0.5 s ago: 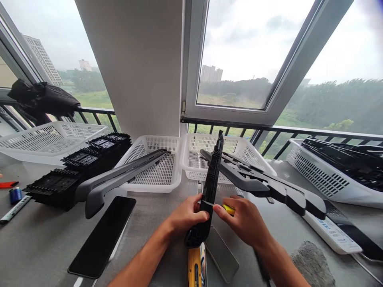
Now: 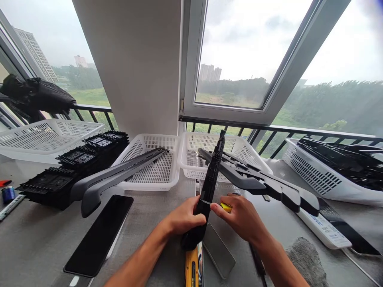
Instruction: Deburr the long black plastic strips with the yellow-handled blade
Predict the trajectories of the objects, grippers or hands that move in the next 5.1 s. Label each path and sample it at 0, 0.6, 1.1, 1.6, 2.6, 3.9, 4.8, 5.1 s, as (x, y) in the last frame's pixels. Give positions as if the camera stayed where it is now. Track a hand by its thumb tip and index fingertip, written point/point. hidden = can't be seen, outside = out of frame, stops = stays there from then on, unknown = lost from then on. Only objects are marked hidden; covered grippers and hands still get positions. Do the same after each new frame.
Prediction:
long black plastic strip: (209, 187) (208, 185) (206, 189) (204, 193) (203, 194) (200, 202) (198, 211) (199, 211)
yellow-handled blade: (225, 207) (227, 204) (227, 204) (227, 204) (229, 201) (218, 203) (224, 205) (217, 207)
left hand: (204, 222)/(205, 211) (203, 220)/(207, 211) (207, 209)/(209, 206) (207, 211)/(209, 205) (210, 208)/(212, 201) (199, 191)/(198, 203) (199, 190)/(200, 203) (203, 194)/(203, 203)
right hand: (210, 201)/(228, 215) (214, 194)/(229, 213) (215, 193)/(227, 215) (213, 195)/(229, 214) (216, 192)/(230, 212) (209, 194)/(211, 212) (214, 192)/(218, 214) (208, 199)/(216, 217)

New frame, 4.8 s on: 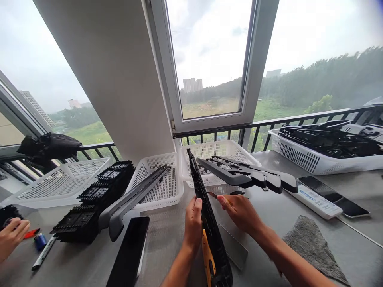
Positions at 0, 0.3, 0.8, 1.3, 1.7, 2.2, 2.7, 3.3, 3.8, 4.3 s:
long black plastic strip: (206, 213) (207, 213) (213, 220) (209, 221) (211, 222) (209, 226) (208, 228) (211, 234) (211, 236) (214, 237)
yellow-handled blade: (228, 203) (222, 207) (233, 196) (226, 204) (230, 197) (232, 200) (231, 200) (229, 203) (230, 199) (230, 203)
left hand: (201, 195)/(207, 206) (206, 197)/(209, 206) (217, 205)/(221, 208) (208, 200)/(213, 202) (215, 209)/(210, 191) (215, 205)/(209, 189) (215, 203)/(211, 192) (219, 204)/(216, 196) (216, 205)/(213, 193) (216, 205)/(214, 190)
right hand: (216, 194)/(226, 213) (213, 201)/(225, 216) (222, 189)/(233, 204) (214, 200)/(226, 211) (219, 194)/(233, 205) (219, 196)/(234, 208) (219, 195)/(234, 208) (218, 198)/(231, 211) (219, 194)/(234, 208) (217, 197)/(234, 211)

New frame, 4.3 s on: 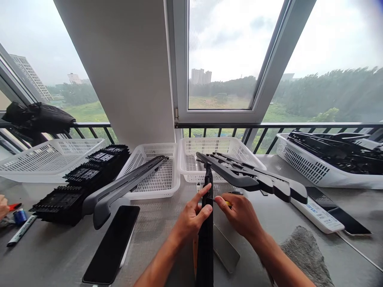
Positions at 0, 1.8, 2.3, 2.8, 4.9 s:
long black plastic strip: (206, 238) (198, 246) (197, 249) (197, 249) hidden
yellow-handled blade: (227, 204) (236, 198) stops
left hand: (212, 205)/(211, 188) (210, 220)/(209, 184) (211, 221)/(210, 186) (213, 218)/(212, 188) unknown
right hand: (214, 196)/(230, 213) (221, 190)/(230, 204) (222, 188)/(231, 203) stops

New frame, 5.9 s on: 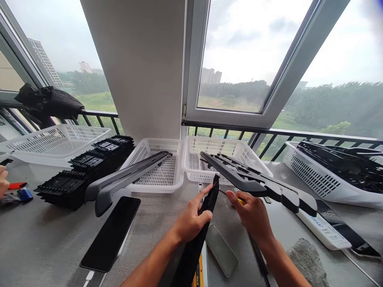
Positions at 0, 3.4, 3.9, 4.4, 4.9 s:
long black plastic strip: (194, 246) hidden (198, 230) (192, 223) (197, 214)
yellow-handled blade: (240, 202) (220, 217) (228, 208) (216, 219) (223, 210)
right hand: (227, 191)/(234, 208) (205, 211)/(216, 223) (214, 201)/(224, 213) (201, 215)/(215, 227) (211, 203)/(220, 216)

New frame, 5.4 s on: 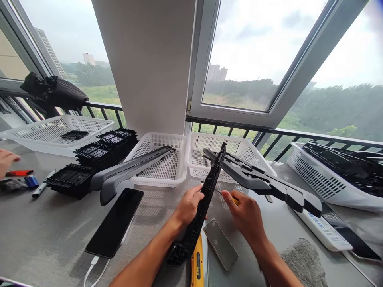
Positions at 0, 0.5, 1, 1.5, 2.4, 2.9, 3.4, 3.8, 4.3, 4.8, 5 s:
long black plastic strip: (205, 202) (204, 204) (205, 202) (210, 205) (212, 207) (210, 205) (207, 207) (204, 207) (203, 201) (204, 198) (202, 196)
yellow-handled blade: (235, 202) (231, 204) (226, 219) (232, 215) (227, 213) (231, 213) (229, 211) (226, 212) (228, 209) (226, 212) (223, 215)
left hand: (208, 193)/(208, 197) (208, 186)/(206, 200) (207, 184)/(206, 196) (208, 187)/(210, 193) (213, 189)/(211, 195) (209, 186)/(208, 192) (209, 186)/(205, 193) (205, 183)/(201, 193) (206, 186)/(206, 193) (209, 188)/(212, 196) (206, 184)/(208, 192)
right hand: (222, 191)/(230, 207) (218, 194)/(218, 204) (214, 198)/(223, 215) (227, 187)/(227, 203) (214, 198)/(223, 212) (217, 196)/(227, 210) (215, 199)/(227, 212) (213, 201)/(224, 214) (216, 198)/(227, 211) (213, 202)/(225, 216) (210, 210)/(223, 222)

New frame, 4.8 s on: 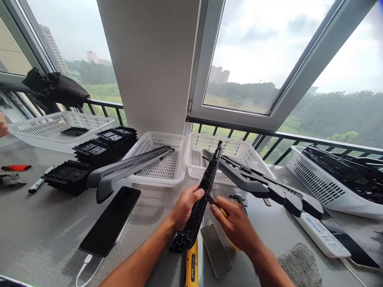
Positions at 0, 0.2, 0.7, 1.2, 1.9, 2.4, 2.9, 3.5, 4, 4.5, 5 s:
long black plastic strip: (202, 199) (199, 197) (200, 197) (204, 195) (200, 185) (198, 178) (198, 180) (198, 181) (199, 182) (202, 176) (200, 170)
yellow-handled blade: (223, 214) (220, 217) (221, 216) (218, 217) (209, 207) (209, 207) (220, 197) (204, 203) (208, 210) (212, 203) (208, 206)
left hand: (207, 189)/(209, 197) (204, 185)/(206, 193) (198, 187)/(205, 190) (204, 189)/(209, 185) (190, 188)/(197, 189) (178, 210)/(181, 199) (180, 209)/(175, 204) (182, 210)/(176, 205) (183, 211)/(178, 212) (177, 215)/(185, 201) (178, 207)/(184, 196)
right hand: (211, 204)/(222, 218) (207, 211)/(220, 224) (208, 211)/(222, 225) (207, 210)/(212, 223) (202, 200)/(203, 208) (205, 208)/(206, 205) (213, 201)/(208, 199) (203, 207)/(203, 209) (204, 211)/(205, 216) (210, 203)/(210, 207) (207, 205)/(209, 213)

